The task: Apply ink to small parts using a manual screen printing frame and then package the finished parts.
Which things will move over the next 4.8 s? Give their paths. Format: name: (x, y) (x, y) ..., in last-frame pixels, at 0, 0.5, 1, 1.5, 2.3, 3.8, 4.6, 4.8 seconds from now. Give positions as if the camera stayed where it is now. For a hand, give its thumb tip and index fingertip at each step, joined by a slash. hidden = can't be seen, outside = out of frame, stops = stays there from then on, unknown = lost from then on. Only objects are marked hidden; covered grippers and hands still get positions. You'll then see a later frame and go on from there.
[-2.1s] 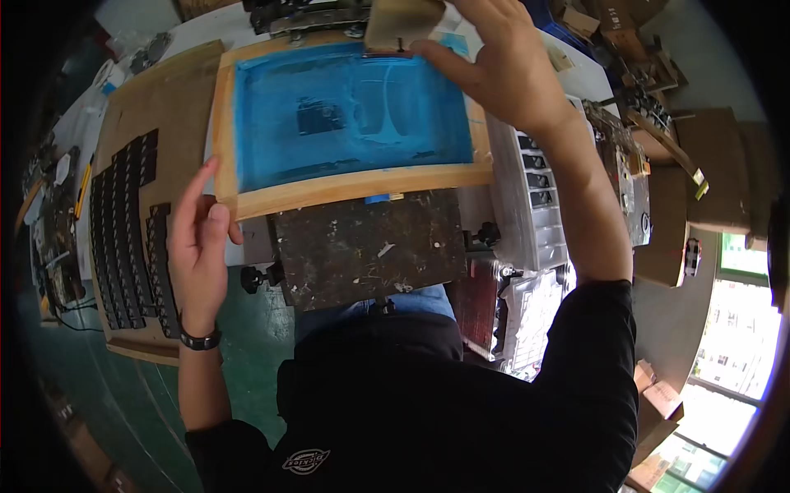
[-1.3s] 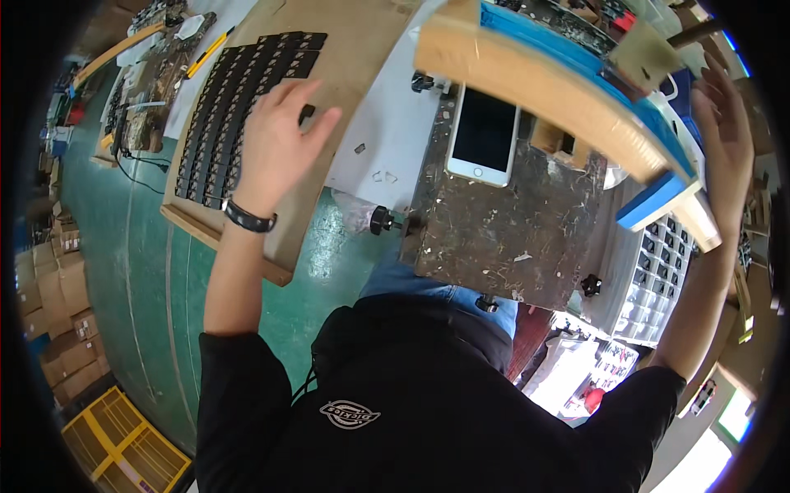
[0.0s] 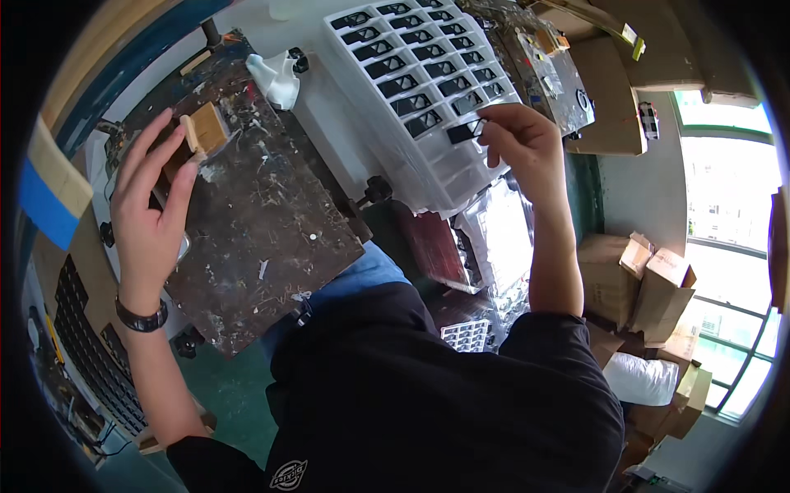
wooden screen printing frame with blue mesh: (93, 74) (38, 186) (168, 163) (154, 151) (139, 77) (182, 154) (127, 68) (127, 68)
wooden squeegee: hidden hidden (152, 83) (140, 68) hidden (97, 88) (97, 88) hidden
small black part: hidden hidden hidden hidden (104, 260) hidden hidden (185, 139)
right hand: (485, 131)/(477, 115) (437, 67)/(430, 46) (176, 84)/(142, 71) (180, 53)/(152, 23) (195, 99)/(199, 94) (243, 25)/outside unknown

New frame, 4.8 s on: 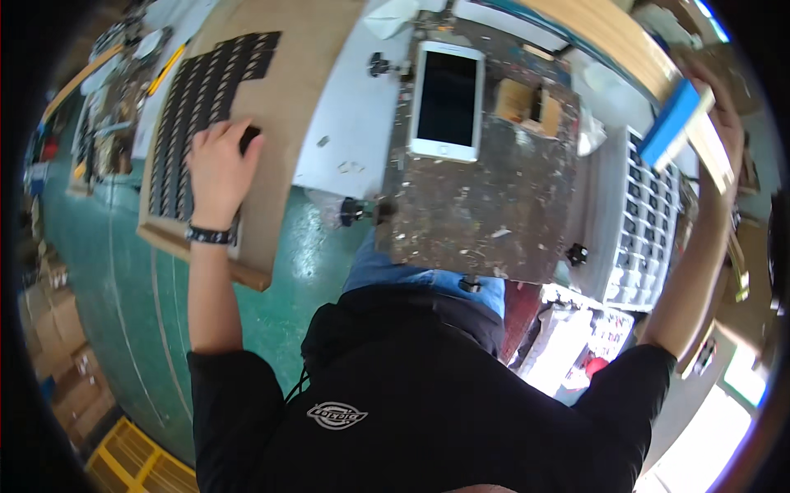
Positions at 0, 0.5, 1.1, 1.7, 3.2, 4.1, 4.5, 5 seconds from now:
wooden screen printing frame with blue mesh: (605, 43) (605, 43) (605, 43) (541, 51) (589, 28) (589, 28) (589, 28) (533, 105)
small black part: (537, 104) (537, 104) (676, 263) hidden hidden hidden hidden hidden
small black part: (249, 137) (388, 80) hidden hidden (530, 104) (641, 278) (617, 276) (617, 276)
small black part: hidden hidden hidden hidden (245, 150) (433, 104) (537, 103) (537, 103)
left hand: (254, 143)/(247, 124) (389, 99)/(395, 71) (512, 116)/(537, 94) (239, 12)/outside (252, 149)/(250, 130) (511, 120)/(537, 99) (328, 39)/(345, 16) (341, 125)/(355, 87)
right hand: (689, 86)/(688, 65) (541, 79)/(537, 72) (682, 265)/(682, 255) (674, 186)/(675, 171) (614, 140)/(603, 128) (651, 284)/(653, 271) (650, 277)/(657, 264) (608, 92)/(613, 63)

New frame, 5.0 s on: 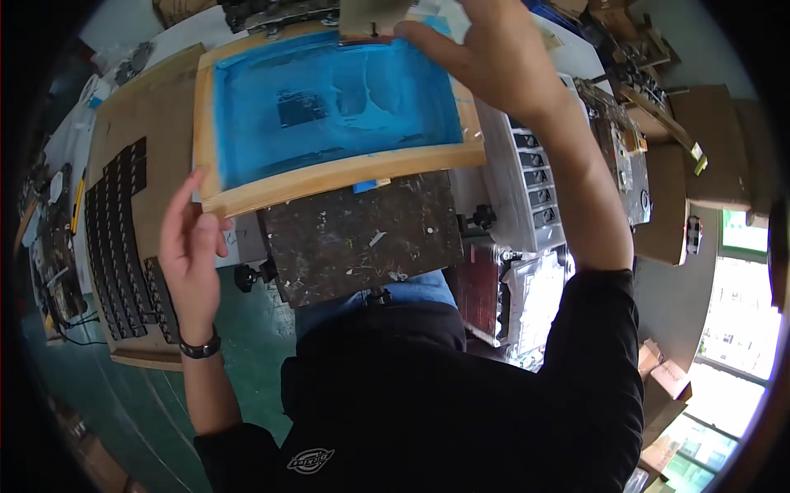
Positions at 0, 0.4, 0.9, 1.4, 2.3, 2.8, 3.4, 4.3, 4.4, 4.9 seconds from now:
wooden screen printing frame with blue mesh: (336, 105) (323, 110) outside outside outside outside outside (319, 109) (318, 104) outside
wooden squeegee: (373, 17) (386, 98) outside hidden hidden hidden hidden (403, 115) (408, 85) outside
small black part: (357, 95) (357, 95) (357, 95) (357, 95) (590, 205) (572, 209) stops
small black part: hidden hidden hidden (155, 257) (252, 159) (351, 94) stops
left hand: (195, 214)/(197, 172) (215, 227)/(204, 182) (193, 244)/(166, 215) (162, 260)/(153, 245) (339, 125)/(355, 94) (339, 107)/(350, 81) (217, 122)/(229, 93) (218, 203)/(208, 158) (219, 204)/(207, 158) (162, 275)/(142, 263)
right hand: (432, 40)/(426, 8) (414, 112)/(389, 79) outside (468, 87)/(458, 81) (600, 205)/(595, 194) (595, 208)/(595, 193) (578, 161)/(572, 143) (411, 126)/(384, 98) (419, 110)/(401, 73) outside

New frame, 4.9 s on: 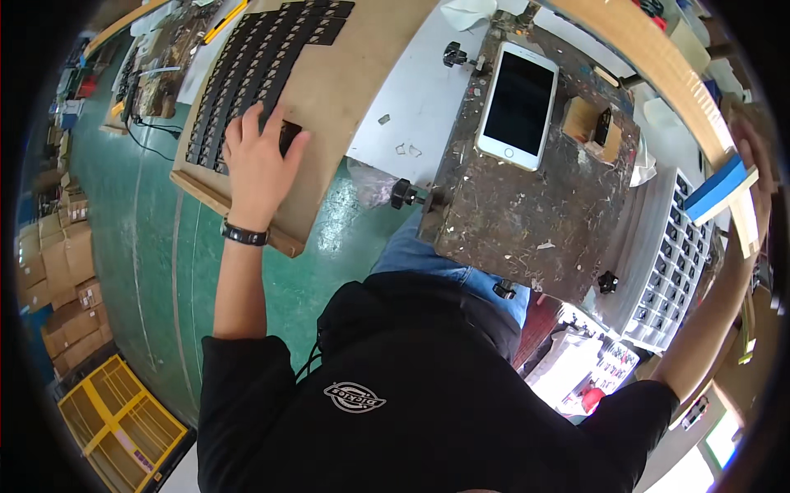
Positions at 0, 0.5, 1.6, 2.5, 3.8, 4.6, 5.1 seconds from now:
wooden screen printing frame with blue mesh: (660, 68) (660, 68) (660, 68) (610, 123) (672, 77) stops
wooden squeegee: (689, 47) hidden hidden (622, 163) hidden hidden hidden
small black part: (289, 133) (313, 119) (579, 108) hidden (617, 142) (631, 329) (631, 329)
small black part: hidden hidden hidden hidden (561, 104) (596, 117) (602, 128)
left hand: (295, 132)/(280, 108) (317, 128)/(316, 103) (501, 87)/(525, 67) (429, 131)/(439, 82) (544, 112)/(558, 89) (579, 122)/(595, 107) (468, 12)/outside
right hand: (742, 143)/(743, 119) (623, 129)/(618, 116) (676, 334)/(678, 327) (633, 175)/(641, 151) (644, 144)/(634, 139) (639, 340)/(647, 326) (675, 291)/(680, 273)

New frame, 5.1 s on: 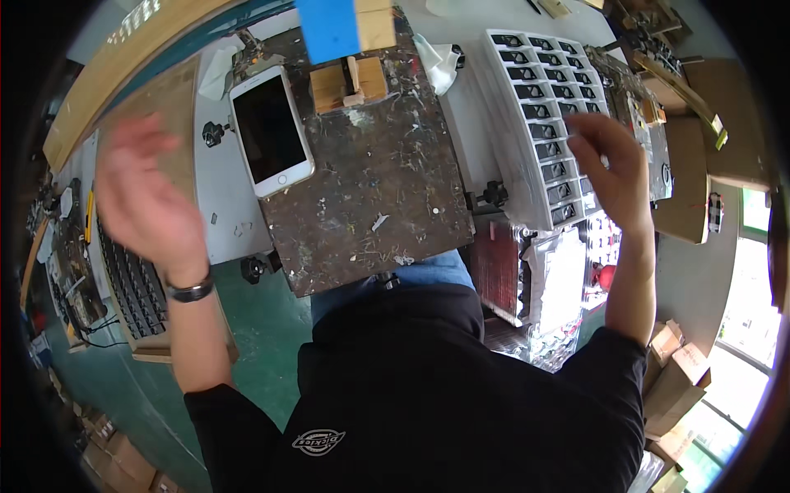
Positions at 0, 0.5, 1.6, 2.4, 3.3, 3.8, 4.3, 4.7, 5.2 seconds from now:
wooden screen printing frame with blue mesh: (185, 43) (314, 93) outside outside outside (326, 92) (315, 90) outside outside
wooden squeegee: hidden outside hidden hidden hidden outside (386, 27) hidden hidden
small black part: (347, 78) (347, 78) (347, 78) (439, 88) (592, 203) stops
small black part: hidden hidden (184, 306) (288, 108) (346, 75) stops
left hand: (139, 150)/(151, 112) (206, 211)/(198, 173) (192, 305)/(176, 291) (296, 131)/(293, 97) (88, 177)/(107, 130) (205, 221)/(202, 183) (222, 230)/(205, 185) (195, 318)/(168, 310) (202, 331)/(176, 317)
right hand: (578, 144)/(570, 122) (399, 10)/outside (519, 11)/outside (461, 76)/(447, 64) (611, 169)/(608, 152) (394, 10)/outside (416, 48)/(396, 9) outside (523, 29)/(511, 9)

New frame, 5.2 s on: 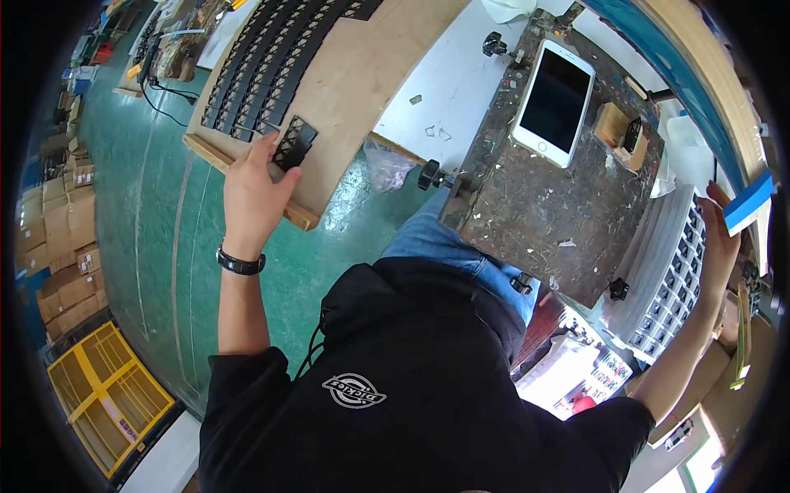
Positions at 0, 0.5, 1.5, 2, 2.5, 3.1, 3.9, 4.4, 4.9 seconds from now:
wooden screen printing frame with blue mesh: (691, 80) (691, 80) (691, 80) (691, 80) (610, 126) (621, 132) (679, 40) stops
small black part: (633, 134) (633, 134) (664, 353) hidden hidden hidden (661, 351) stops
small black part: (284, 158) (340, 102) (598, 107) (601, 113) hidden hidden hidden hidden hidden
left hand: (290, 175)/(275, 140) (349, 116)/(355, 82) (587, 124)/(615, 117) outside (450, 113)/(471, 72) (431, 68)/(452, 36) (535, 318)/(562, 303) (528, 375)/(544, 374) (528, 370)/(539, 368)
right hand: (711, 207)/(714, 187) (653, 136)/(646, 124) (670, 359)/(673, 350) (703, 301)/(708, 291) (667, 136)/(676, 111) (690, 117)/(698, 88) (532, 376)/(532, 371) (537, 381)/(529, 388) (551, 378)/(543, 380)

